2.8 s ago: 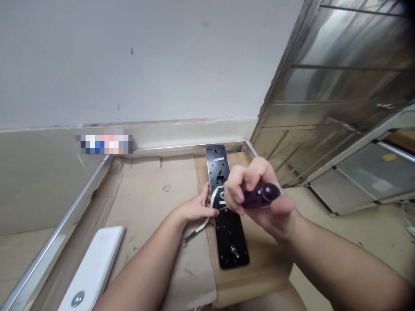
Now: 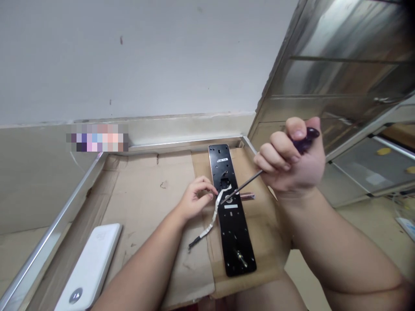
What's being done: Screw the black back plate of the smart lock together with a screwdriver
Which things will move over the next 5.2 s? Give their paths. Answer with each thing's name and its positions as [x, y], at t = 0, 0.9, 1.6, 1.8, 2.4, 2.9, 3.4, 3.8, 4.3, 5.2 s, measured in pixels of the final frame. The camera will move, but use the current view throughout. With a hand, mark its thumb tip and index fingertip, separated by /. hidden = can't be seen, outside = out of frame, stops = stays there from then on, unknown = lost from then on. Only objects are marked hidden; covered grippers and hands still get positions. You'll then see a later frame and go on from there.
purple-handled screwdriver: [279, 159] [265, 154] [267, 154] [267, 150] [233, 103] [230, 107] [228, 107] [227, 106] [230, 105] [223, 123]
left hand: [213, 194]/[218, 195] [194, 186]/[193, 189] [218, 187]/[213, 176] [223, 188]/[221, 179] [221, 188]/[209, 171] [222, 188]/[208, 169] [221, 188]/[209, 168] [222, 188]/[209, 168] [221, 189]/[208, 168] [221, 190]/[212, 172]
right hand: [329, 114]/[306, 141] [316, 113]/[293, 135] [326, 112]/[294, 136] [334, 112]/[295, 135] [279, 45]/[247, 77] [266, 55]/[240, 84] [262, 46]/[234, 80] [265, 42]/[235, 78] [268, 46]/[238, 78] [248, 68]/[228, 95]

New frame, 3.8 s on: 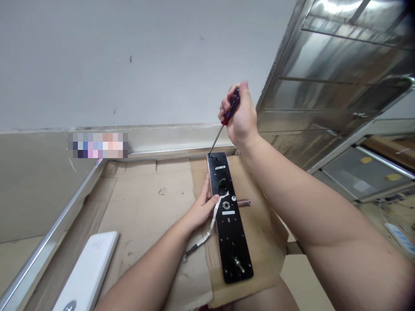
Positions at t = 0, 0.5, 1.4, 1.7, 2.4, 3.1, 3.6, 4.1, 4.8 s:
purple-handled screwdriver: [226, 120] [228, 119] [222, 134] [224, 124] [227, 121] [221, 122] [222, 122] [222, 122] [218, 122]
right hand: [257, 72]/[233, 96] [260, 74]/[235, 97] [244, 90]/[226, 110] [249, 74]/[229, 99] [250, 69]/[231, 96] [244, 74]/[230, 97] [249, 76]/[230, 97] [248, 77]/[229, 98] [244, 77]/[222, 97]

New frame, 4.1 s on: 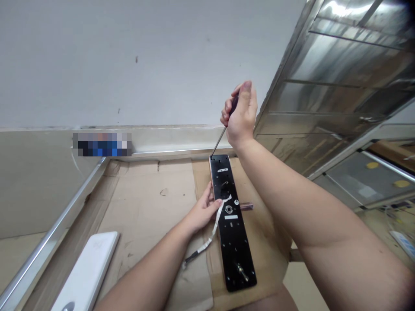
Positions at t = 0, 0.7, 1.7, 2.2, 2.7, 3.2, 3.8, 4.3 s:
purple-handled screwdriver: [227, 124] [223, 124] [218, 119] [217, 120] [219, 120] [218, 120] [223, 121] [225, 122]
right hand: [256, 79]/[235, 99] [252, 79]/[228, 99] [238, 71]/[218, 97] [235, 73]/[217, 94] [242, 68]/[220, 95] [236, 61]/[218, 96] [240, 68]/[224, 95] [251, 71]/[232, 94]

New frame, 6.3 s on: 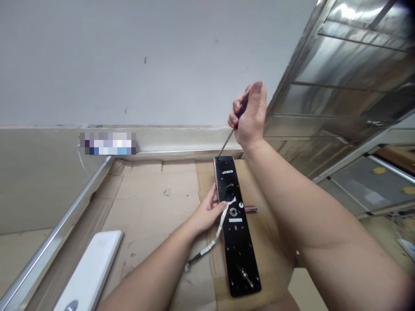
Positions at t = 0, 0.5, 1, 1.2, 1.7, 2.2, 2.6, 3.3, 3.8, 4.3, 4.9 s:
purple-handled screwdriver: [236, 124] [246, 122] [251, 191] [246, 189] stops
left hand: [227, 203]/[220, 181] [227, 202]/[220, 182] [224, 196]/[220, 186] [219, 175]/[213, 170] [217, 161]/[213, 158] [215, 162]/[216, 159] [214, 162]/[215, 160] [215, 159]/[216, 161] [215, 158]/[215, 159] [211, 155]/[211, 158] [186, 188]/[184, 186]
right hand: [265, 77]/[240, 99] [251, 84]/[258, 94] [229, 163]/[235, 166] [224, 165]/[229, 168] [224, 165]/[227, 167] [224, 166]/[227, 167] [224, 166]/[228, 167] [225, 166]/[230, 167] [225, 166]/[229, 167] [224, 165]/[229, 168] [227, 162]/[231, 166]

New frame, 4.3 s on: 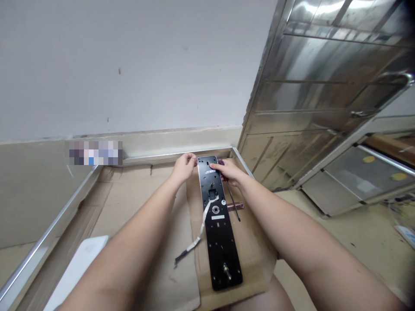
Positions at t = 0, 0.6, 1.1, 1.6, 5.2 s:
purple-handled screwdriver: [230, 188] [231, 189] [230, 188] [229, 188] [212, 198]
black lock back plate: [217, 219] [217, 219] [218, 219] [219, 219] [208, 211]
smart lock body: [217, 220] [217, 221] [218, 221] [218, 221] [205, 214]
left hand: [196, 156]/[196, 159] [173, 190]/[171, 188] [180, 190]/[179, 188] [213, 201]/[210, 193] unknown

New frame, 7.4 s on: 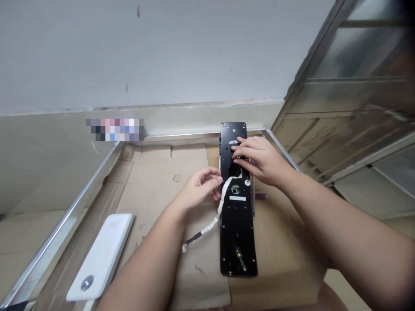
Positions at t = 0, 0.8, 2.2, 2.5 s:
black lock back plate: [237, 199] [217, 193] [190, 200] [191, 203]
white lock cable: [218, 215] [218, 215] [225, 127] [224, 140]
left hand: [224, 178]/[223, 176] [213, 174]/[214, 164] [192, 184]/[191, 177] [194, 189]/[187, 182]
right hand: [237, 161]/[234, 160] [238, 164]/[234, 155] [248, 143]/[248, 150] [248, 146]/[247, 151]

